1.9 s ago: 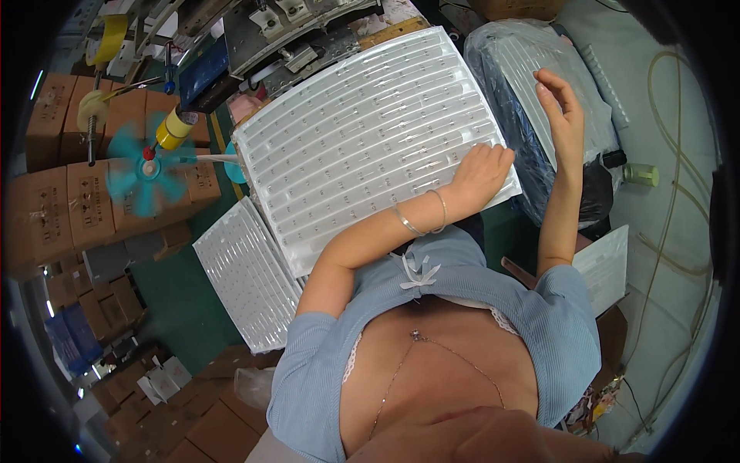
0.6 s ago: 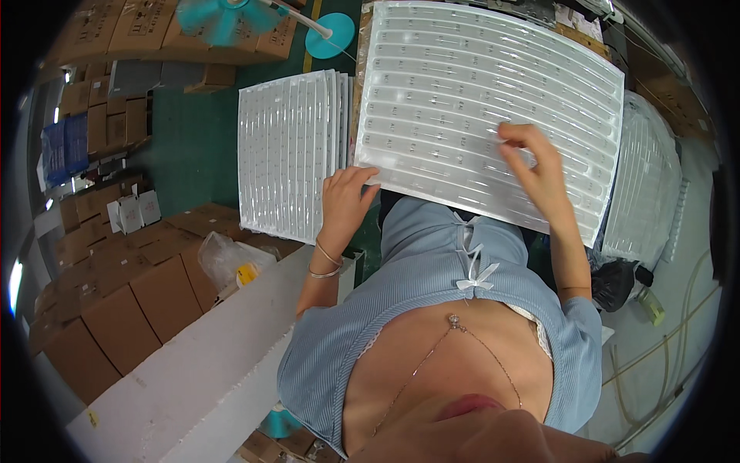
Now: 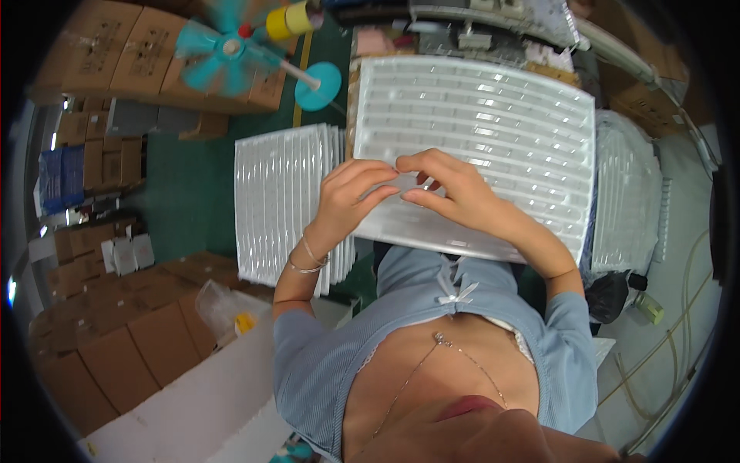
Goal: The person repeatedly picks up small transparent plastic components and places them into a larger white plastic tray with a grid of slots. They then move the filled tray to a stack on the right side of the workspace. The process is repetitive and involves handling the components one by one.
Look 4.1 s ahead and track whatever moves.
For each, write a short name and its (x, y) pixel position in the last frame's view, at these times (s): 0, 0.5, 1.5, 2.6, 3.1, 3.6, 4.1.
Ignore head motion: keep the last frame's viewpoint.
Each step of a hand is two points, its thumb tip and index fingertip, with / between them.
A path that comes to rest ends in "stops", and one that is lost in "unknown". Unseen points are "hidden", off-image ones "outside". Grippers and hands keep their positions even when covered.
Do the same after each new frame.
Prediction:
small clear plastic cap: (404, 183) outside hidden outside (413, 25) (322, 136) hidden
small clear plastic cap: hidden hidden hidden (556, 42) outside hidden hidden
left hand: (390, 189)/(389, 171) outside (357, 190)/(347, 181) (477, 4)/outside (424, 33)/(416, 14) (308, 132)/(319, 128) (390, 117)/(392, 109)
right hand: (419, 188)/(412, 168) (553, 5)/outside (410, 213)/(399, 205) (560, 54)/(562, 41) outside (440, 208)/(436, 190) (491, 139)/(496, 131)

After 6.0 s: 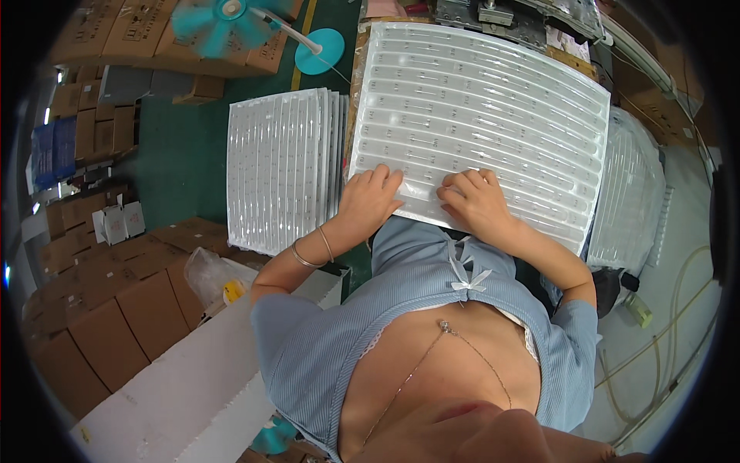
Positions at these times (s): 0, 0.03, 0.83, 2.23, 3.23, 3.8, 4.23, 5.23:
small clear plastic cap: hidden hidden (580, 77) hidden outside (461, 21) hidden hidden
small clear plastic cap: hidden hidden hidden hidden (590, 32) outside hidden hidden
left hand: (395, 202)/(397, 181) (397, 201)/(398, 179) (431, 68)/(425, 35) (393, 111)/(413, 106) outside (461, 48)/(462, 20) (420, 208)/(436, 194) (464, 83)/(476, 48)
right hand: (449, 207)/(445, 194) (451, 204)/(449, 190) (575, 91)/(575, 74) (468, 216)/(466, 202) (590, 45)/(595, 32) outside (495, 203)/(499, 184) (595, 96)/(597, 87)

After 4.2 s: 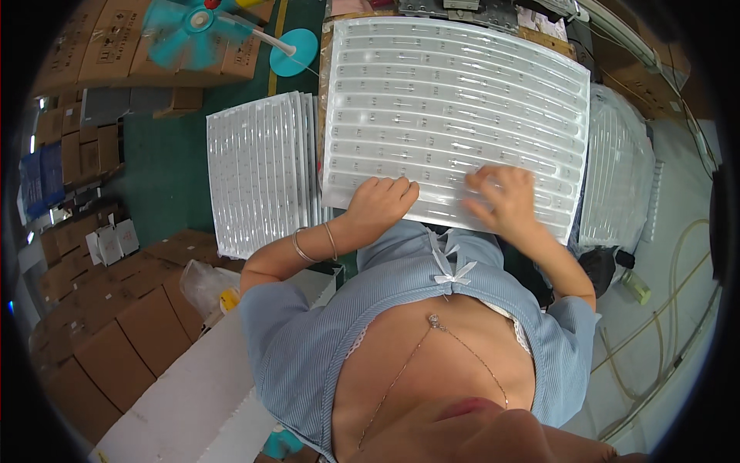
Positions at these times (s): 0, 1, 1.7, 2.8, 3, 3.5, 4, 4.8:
small clear plastic cap: hidden hidden (449, 16) (474, 114) (459, 105) (397, 18) hidden hidden
small clear plastic cap: hidden (569, 63) outside hidden hidden hidden hidden (463, 148)
small clear plastic cap: hidden hidden hidden hidden hidden (560, 77) outside hidden
left hand: (398, 205)/(413, 188) (429, 74)/(439, 36) (451, 34)/(448, 1) (454, 89)/(446, 138) (435, 79)/(442, 130) (371, 25)/(387, 15) outside (463, 150)/(469, 132)
right hand: (474, 193)/(476, 174) (573, 75)/(574, 65) outside (490, 205)/(477, 196) (490, 211)/(478, 202) (555, 81)/(560, 80) (552, 5)/outside (520, 165)/(518, 147)

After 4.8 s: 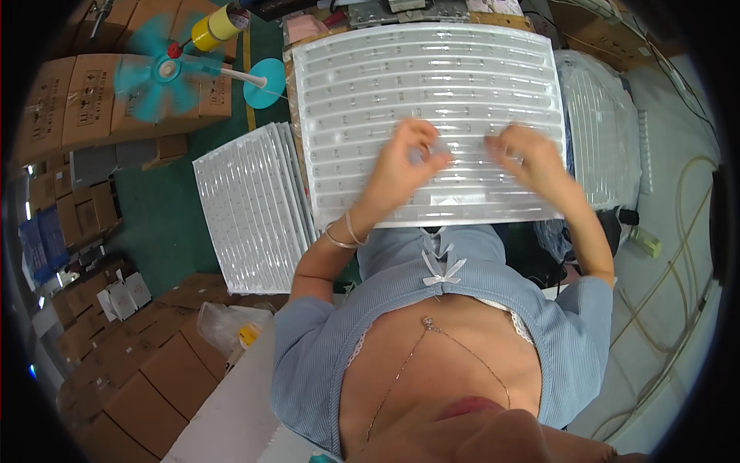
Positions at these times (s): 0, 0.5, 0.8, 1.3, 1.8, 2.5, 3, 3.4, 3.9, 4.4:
small clear plastic cap: hidden hidden hidden outside (397, 46) hidden hidden hidden hidden hidden
small clear plastic cap: hidden (520, 146) (537, 94) outside outside hidden hidden outside outside hidden
small clear plastic cap: hidden hidden hidden hidden hidden hidden (526, 70) (492, 8) outside hidden
left hand: (436, 148)/(440, 130) (457, 204)/(471, 188) (475, 211)/(489, 197) outside (413, 57)/(400, 36) (471, 209)/(477, 201) (424, 95)/(437, 78) outside outside (497, 201)/(505, 191)
right hand: (497, 151)/(492, 134) (515, 149)/(517, 137) (534, 95)/(534, 86) (506, 5)/outside outside (513, 201)/(504, 187) (528, 75)/(527, 68) (498, 18)/(497, 6) outside (537, 90)/(537, 76)

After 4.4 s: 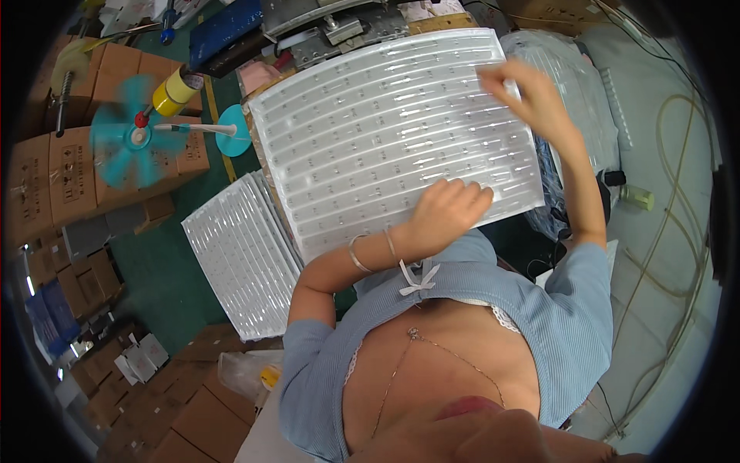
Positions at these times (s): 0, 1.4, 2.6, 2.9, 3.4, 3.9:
small clear plastic cap: hidden hidden hidden hidden (440, 25) outside
left hand: (470, 206)/(476, 195) outside (328, 123)/(349, 111) (338, 116)/(352, 103) (283, 88)/(282, 81) outside
right hand: (483, 87)/(480, 72) outside (525, 187)/(518, 182) (530, 184)/(524, 177) (447, 37)/(440, 24) outside

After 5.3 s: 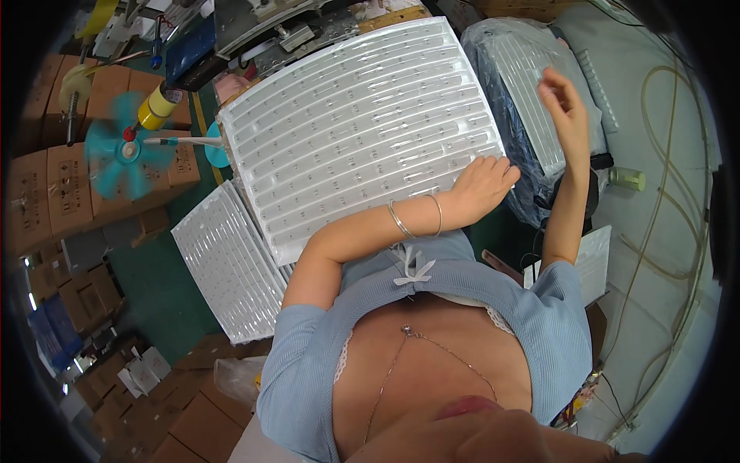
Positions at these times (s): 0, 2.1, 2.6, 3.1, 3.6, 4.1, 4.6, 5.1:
small clear plastic cap: hidden outside (200, 110) (230, 188) (243, 184) hidden hidden hidden
small clear plastic cap: hidden outside outside outside outside outside outside (274, 240)
small clear plastic cap: hidden hidden hidden hidden hidden (356, 63) outside hidden
left hand: (498, 187)/(504, 180) outside (200, 129)/(191, 107) (200, 203)/(225, 198) (216, 185)/(236, 196) (225, 63)/(228, 53) outside (284, 243)/(267, 234)
right hand: (541, 91)/(542, 73) outside (308, 0)/outside (354, 223)/(335, 217) (345, 237)/(322, 238) (353, 76)/(348, 61) outside (318, 66)/(307, 42)

